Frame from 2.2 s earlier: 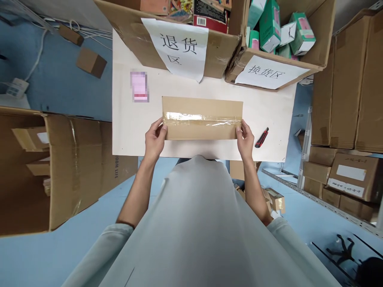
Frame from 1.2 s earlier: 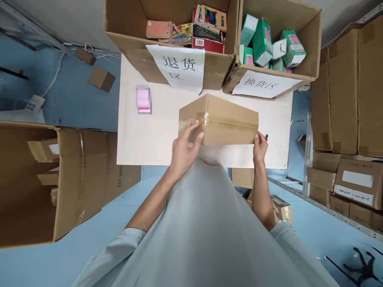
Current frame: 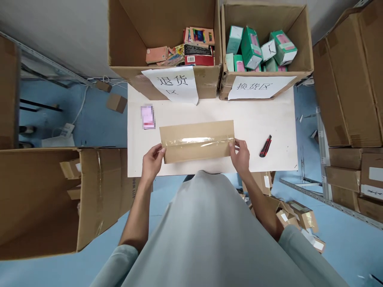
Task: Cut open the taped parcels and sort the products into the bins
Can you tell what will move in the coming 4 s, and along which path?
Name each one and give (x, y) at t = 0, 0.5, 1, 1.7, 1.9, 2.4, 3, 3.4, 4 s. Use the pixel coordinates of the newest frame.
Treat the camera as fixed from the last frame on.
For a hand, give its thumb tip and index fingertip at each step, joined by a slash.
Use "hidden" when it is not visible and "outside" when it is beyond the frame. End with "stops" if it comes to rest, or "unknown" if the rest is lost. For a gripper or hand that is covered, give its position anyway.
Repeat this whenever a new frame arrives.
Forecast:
taped cardboard parcel: (197, 141) (198, 151) (202, 149) (201, 145) (194, 147) (173, 150) (167, 152) stops
red and black utility knife: (266, 147) (266, 147) (267, 145) (247, 145) (240, 145) (218, 138) (155, 158) (155, 160) (164, 159)
left hand: (166, 148)/(165, 145) (167, 157)/(167, 154) (173, 153)/(170, 150) (170, 151)/(168, 147) (164, 152)/(163, 146) (150, 159)/(153, 152) stops
right hand: (231, 142)/(232, 140) (234, 152)/(232, 150) (263, 145)/(268, 145) (244, 147)/(242, 147) (235, 146)/(237, 147) (210, 145)/(214, 139) (158, 161)/(161, 151) (166, 164)/(161, 154) (176, 165)/(169, 153)

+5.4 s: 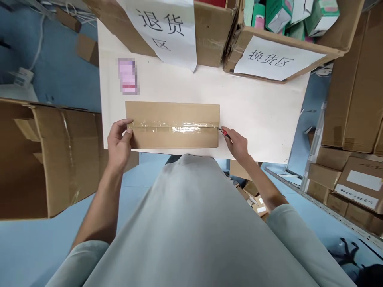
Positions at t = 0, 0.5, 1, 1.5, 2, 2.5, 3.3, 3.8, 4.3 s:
taped cardboard parcel: hidden (165, 126) (156, 122) (208, 127) (192, 128) (191, 128) (195, 128) (194, 132) (194, 132)
red and black utility knife: (226, 134) (223, 136) (213, 140) (245, 134) (180, 153) (167, 145) (257, 140) (237, 147) (235, 151)
right hand: (225, 134)/(221, 128) (221, 134)/(217, 133) (212, 134)/(209, 134) (241, 135)/(243, 126) (174, 155)/(181, 138) (163, 150)/(169, 132) (255, 135)/(253, 138) (235, 149)/(231, 148) (235, 156)/(231, 144)

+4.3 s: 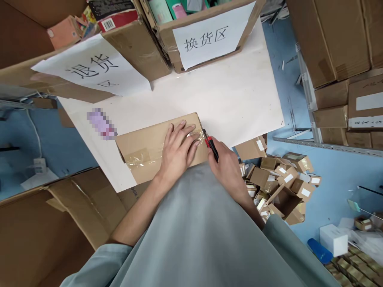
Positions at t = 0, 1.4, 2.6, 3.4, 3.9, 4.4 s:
taped cardboard parcel: (160, 148) (139, 156) (145, 154) (134, 165) (136, 164) (143, 160)
red and black utility knife: (210, 145) (210, 142) (181, 139) (136, 169) (134, 171) (165, 153)
left hand: (198, 142)/(200, 137) (105, 167)/(92, 148) (114, 168)/(119, 154) (124, 175)/(122, 159) (122, 176)/(121, 160) (118, 179)/(120, 159)
right hand: (211, 150)/(204, 140) (205, 133)/(208, 138) (172, 145)/(183, 135) (132, 174)/(142, 164) (136, 171)/(141, 166) (176, 153)/(174, 149)

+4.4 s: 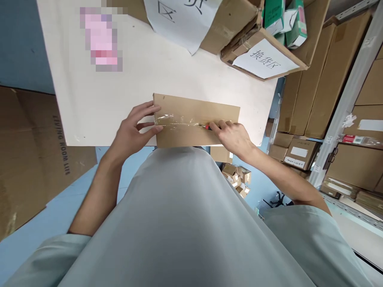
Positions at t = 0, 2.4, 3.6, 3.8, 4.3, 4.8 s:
taped cardboard parcel: (196, 122) (201, 119) (207, 119) (207, 119) (208, 121) (212, 111)
red and black utility knife: (207, 126) (243, 121) (177, 132) (176, 126) (227, 143) (246, 136)
left hand: (165, 128)/(160, 108) (171, 124)/(173, 116) (180, 106)/(180, 95) (179, 107)/(180, 97) (178, 114)/(173, 94) (200, 111)/(187, 73)
right hand: (225, 130)/(215, 126) (244, 120)/(239, 116) (178, 144)/(183, 123) (179, 148)/(182, 127) (223, 145)/(224, 132) (247, 135)/(242, 133)

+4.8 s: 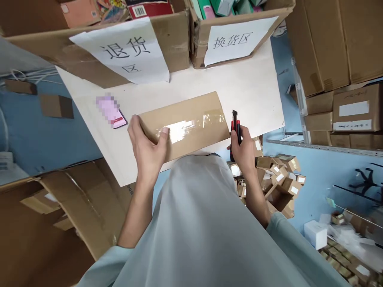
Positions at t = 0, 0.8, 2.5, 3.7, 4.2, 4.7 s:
taped cardboard parcel: (183, 126) (190, 122) (178, 131) (194, 119) (183, 121) (182, 119)
red and black utility knife: (235, 131) (255, 108) (241, 114) (231, 125) stops
left hand: (169, 132)/(142, 108) (225, 119)/(223, 115) (162, 137)/(142, 124) (154, 131)/(156, 129) (147, 139)/(143, 134) (146, 143)/(150, 140)
right hand: (232, 130)/(232, 129) (232, 122)/(225, 123) (239, 122)/(241, 115) (236, 120)/(234, 117) (222, 119)/(224, 119) (234, 107)/(227, 119)

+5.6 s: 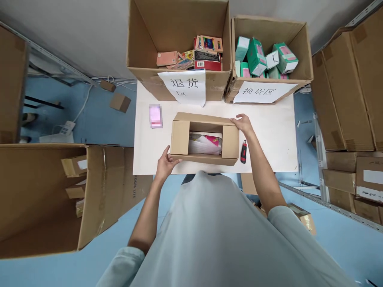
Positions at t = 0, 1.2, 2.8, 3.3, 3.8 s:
taped cardboard parcel: (205, 140) (204, 143) (198, 139) (204, 144) (204, 148)
pink and white paperback book: (206, 143) (206, 143) hidden (212, 124) (194, 81)
left hand: (183, 159)/(170, 145) (175, 148)/(171, 136) unknown
right hand: (229, 118)/(234, 117) (233, 164)/(235, 135) (227, 164)/(226, 131) (226, 160)/(231, 127) (236, 105)/(247, 84)

